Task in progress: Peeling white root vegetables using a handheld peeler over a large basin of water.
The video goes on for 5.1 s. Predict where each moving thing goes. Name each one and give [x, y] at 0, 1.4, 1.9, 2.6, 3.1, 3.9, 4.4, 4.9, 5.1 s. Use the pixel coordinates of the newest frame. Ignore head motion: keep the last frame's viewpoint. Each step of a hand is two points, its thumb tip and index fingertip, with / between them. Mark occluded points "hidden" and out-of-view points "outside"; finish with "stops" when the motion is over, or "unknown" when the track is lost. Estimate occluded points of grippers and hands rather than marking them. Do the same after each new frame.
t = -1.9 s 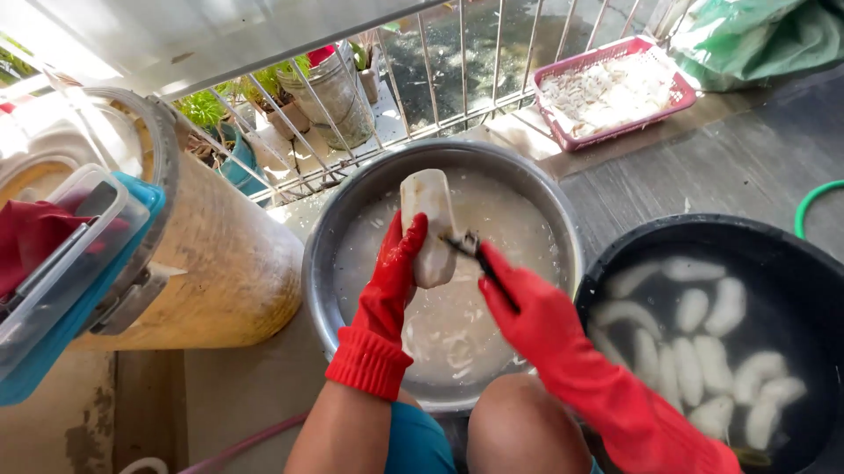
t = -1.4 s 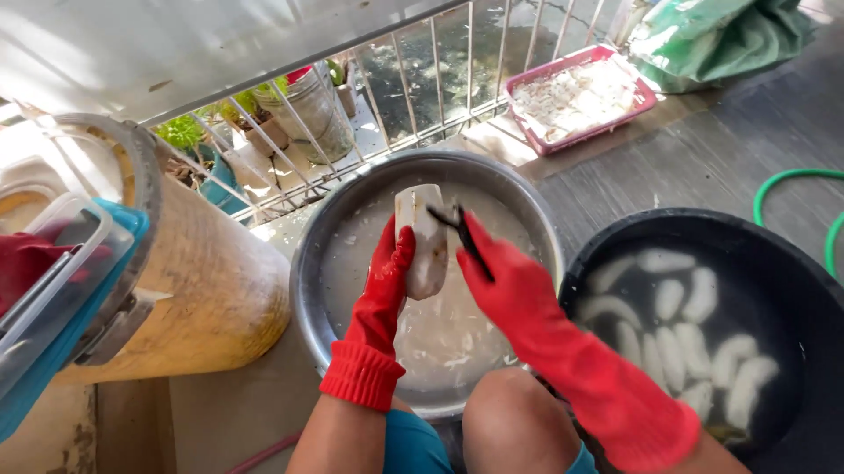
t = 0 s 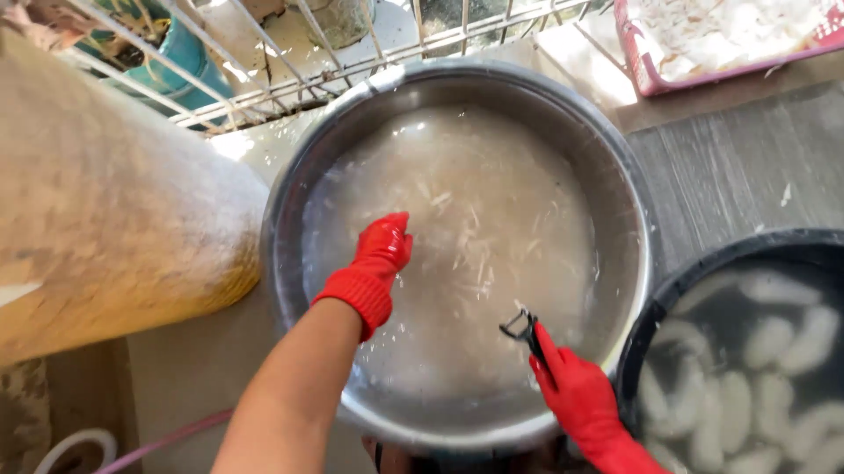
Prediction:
white root vegetable piece: hidden [476, 285] [440, 279] [489, 294] [466, 250] [467, 278] [485, 335] [462, 285] [479, 298]
black handheld peeler: [529, 337] [533, 282] [497, 350] [542, 320] [520, 326] [535, 310] [554, 272] [570, 310] [556, 311]
left hand: [410, 237]/[406, 215] [521, 378]/[448, 244] [476, 368]/[419, 226] [479, 363]/[438, 238] [479, 319]/[405, 207] [544, 361]/[434, 207] [540, 408]/[462, 235] [497, 377]/[473, 251] [513, 374]/[483, 236]
right hand: [534, 362]/[539, 325] [528, 321]/[550, 255] [503, 399]/[513, 319] [527, 367]/[566, 302] [510, 367]/[544, 295] [518, 349]/[548, 287] [542, 327]/[566, 260] [568, 369]/[586, 283] [545, 359]/[571, 276]

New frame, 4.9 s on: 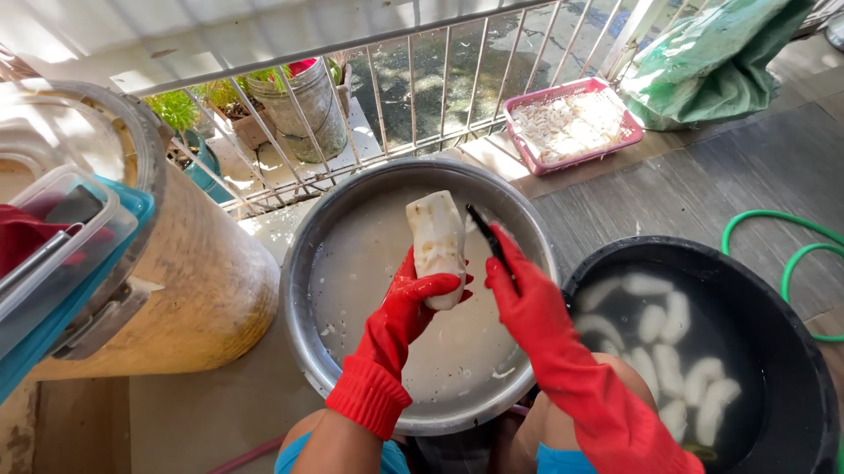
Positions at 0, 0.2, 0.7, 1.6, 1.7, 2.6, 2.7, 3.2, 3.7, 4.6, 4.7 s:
white root vegetable piece: [438, 248] [447, 251] [450, 252] [434, 234] [433, 237] [438, 230] [447, 230] [426, 225] [441, 233] [463, 249] [461, 245]
black handheld peeler: [489, 238] [481, 233] [480, 242] [461, 286] [470, 284] [472, 248] [474, 233] [465, 268] [482, 251] [493, 236] [502, 233]
left hand: [462, 282]/[441, 237] [469, 276]/[445, 226] [474, 311]/[453, 246] [465, 269]/[448, 241] [457, 277]/[438, 232] [484, 272]/[432, 211] [483, 281]/[440, 213] [465, 275]/[425, 216] [436, 228]/[438, 212] [495, 298]/[449, 237] [498, 282]/[449, 227]
right hand: [492, 262]/[495, 228] [480, 255]/[485, 217] [476, 272]/[487, 229] [467, 318]/[469, 274] [474, 311]/[473, 263] [469, 271]/[474, 231] [472, 260]/[476, 219] [465, 294]/[464, 255] [481, 275]/[484, 246] [492, 266]/[502, 225] [501, 258]/[512, 218]

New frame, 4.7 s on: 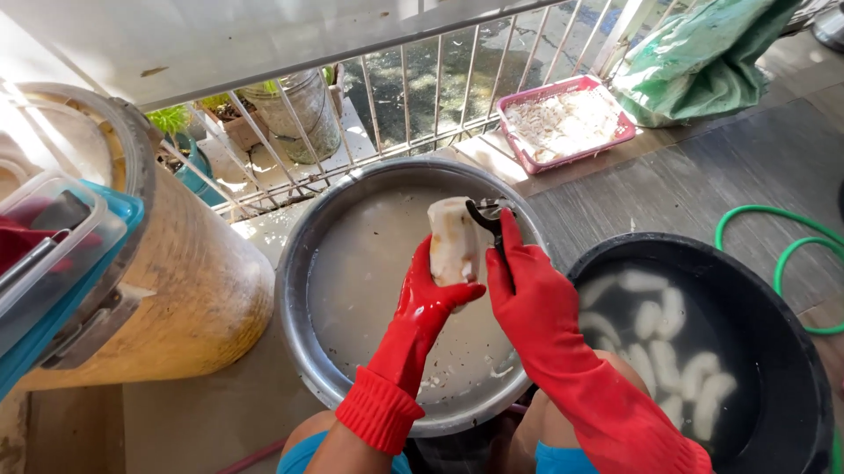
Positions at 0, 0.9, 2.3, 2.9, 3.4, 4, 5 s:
white root vegetable piece: [454, 246] [430, 227] [459, 250] [460, 240] [432, 243] [414, 236] [402, 226]
black handheld peeler: [494, 233] [458, 271] [479, 244] [493, 234] [475, 245] [448, 253] [442, 294]
left hand: [491, 282]/[441, 228] [467, 295]/[421, 214] [489, 274]/[430, 230] [453, 235]/[447, 216] [434, 229]/[431, 218] [409, 235]/[413, 214] [392, 212]/[375, 196]
right hand: [494, 258]/[505, 218] [458, 295]/[460, 255] [477, 272]/[486, 227] [487, 259]/[499, 224] [470, 263]/[473, 215] [446, 276]/[453, 225] [443, 317]/[445, 276]

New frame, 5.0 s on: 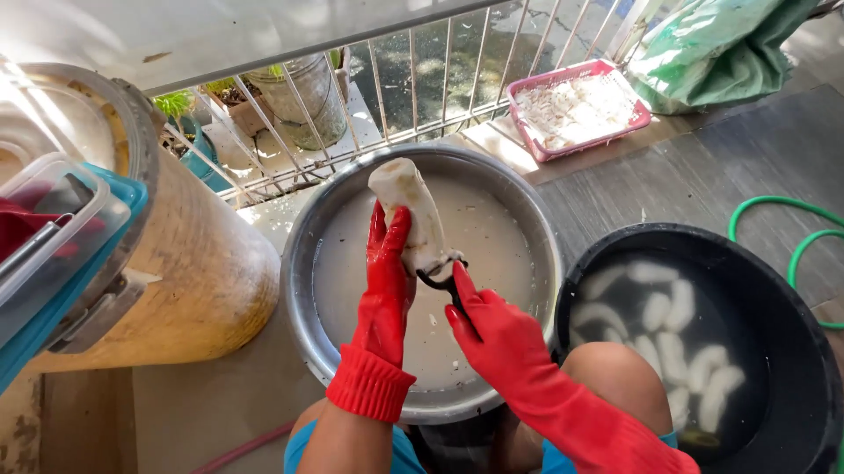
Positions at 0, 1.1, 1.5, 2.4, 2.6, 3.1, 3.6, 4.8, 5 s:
white root vegetable piece: [411, 217] [414, 220] [405, 220] [441, 237] [436, 232] [443, 229] [447, 234] [411, 222] [422, 225]
black handheld peeler: [451, 287] [454, 237] [453, 245] [464, 233] [468, 237] [473, 225] [485, 242] [467, 274] [451, 251]
left hand: [402, 203]/[384, 186] [406, 204]/[394, 191] [395, 207]/[394, 197] [476, 267]/[424, 195] [476, 272]/[418, 200] [471, 255]/[407, 194] [440, 227]/[421, 198] [396, 212]/[392, 191] [406, 216]/[404, 196]
right hand: [452, 310]/[454, 268] [445, 261]/[454, 218] [450, 273]/[457, 227] [461, 254]/[468, 213] [463, 259]/[469, 218] [468, 249]/[480, 207] [479, 262]/[490, 223] [467, 296]/[472, 246] [449, 276]/[460, 225]

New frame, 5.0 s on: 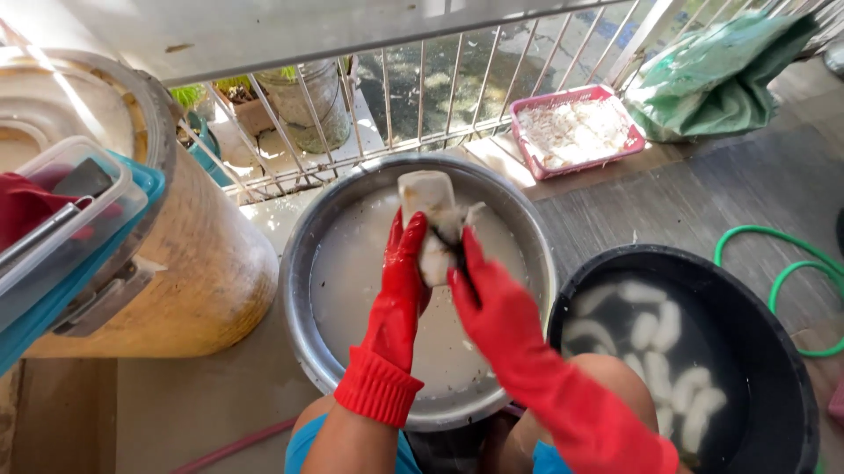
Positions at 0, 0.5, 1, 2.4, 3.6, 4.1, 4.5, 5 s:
white root vegetable piece: [431, 226] [416, 219] [416, 220] [445, 241] [441, 229] [431, 224] [418, 223] [409, 221]
black handheld peeler: [459, 253] [451, 290] [461, 287] [482, 236] [471, 229] [459, 276] [458, 291] [459, 282]
left hand: [419, 216]/[414, 198] [407, 198]/[386, 185] [404, 193]/[387, 185] [427, 216]/[445, 221] [444, 215]/[418, 195] [420, 211]/[406, 190] [398, 209]/[409, 201] [406, 213]/[386, 195]
right hand: [455, 278]/[469, 229] [451, 316]/[457, 273] [457, 310]/[464, 268] [473, 253]/[485, 218] [464, 251]/[479, 211] [455, 303]/[468, 254] [458, 320]/[467, 270] [460, 308]/[468, 259]

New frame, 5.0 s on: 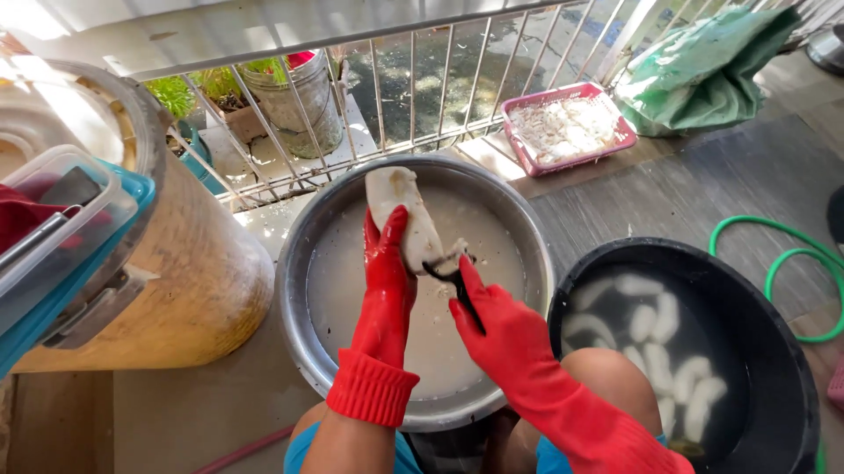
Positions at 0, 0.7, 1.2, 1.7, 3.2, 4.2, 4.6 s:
white root vegetable piece: [405, 220] [405, 216] [403, 219] [398, 222] [447, 219] [436, 216] [439, 214]
black handheld peeler: [458, 280] [447, 271] [460, 290] [464, 265] [480, 235] [471, 245] [481, 244]
left hand: [402, 212]/[382, 195] [409, 213]/[387, 194] [389, 207]/[408, 206] [391, 204]/[402, 213] [486, 261]/[420, 189] [471, 262]/[408, 190] [492, 261]/[421, 185]
right hand: [458, 307]/[465, 257] [448, 300]/[458, 255] [461, 313]/[468, 271] [459, 287]/[466, 250] [474, 257]/[483, 220] [469, 257]/[477, 218] [480, 265]/[485, 228]

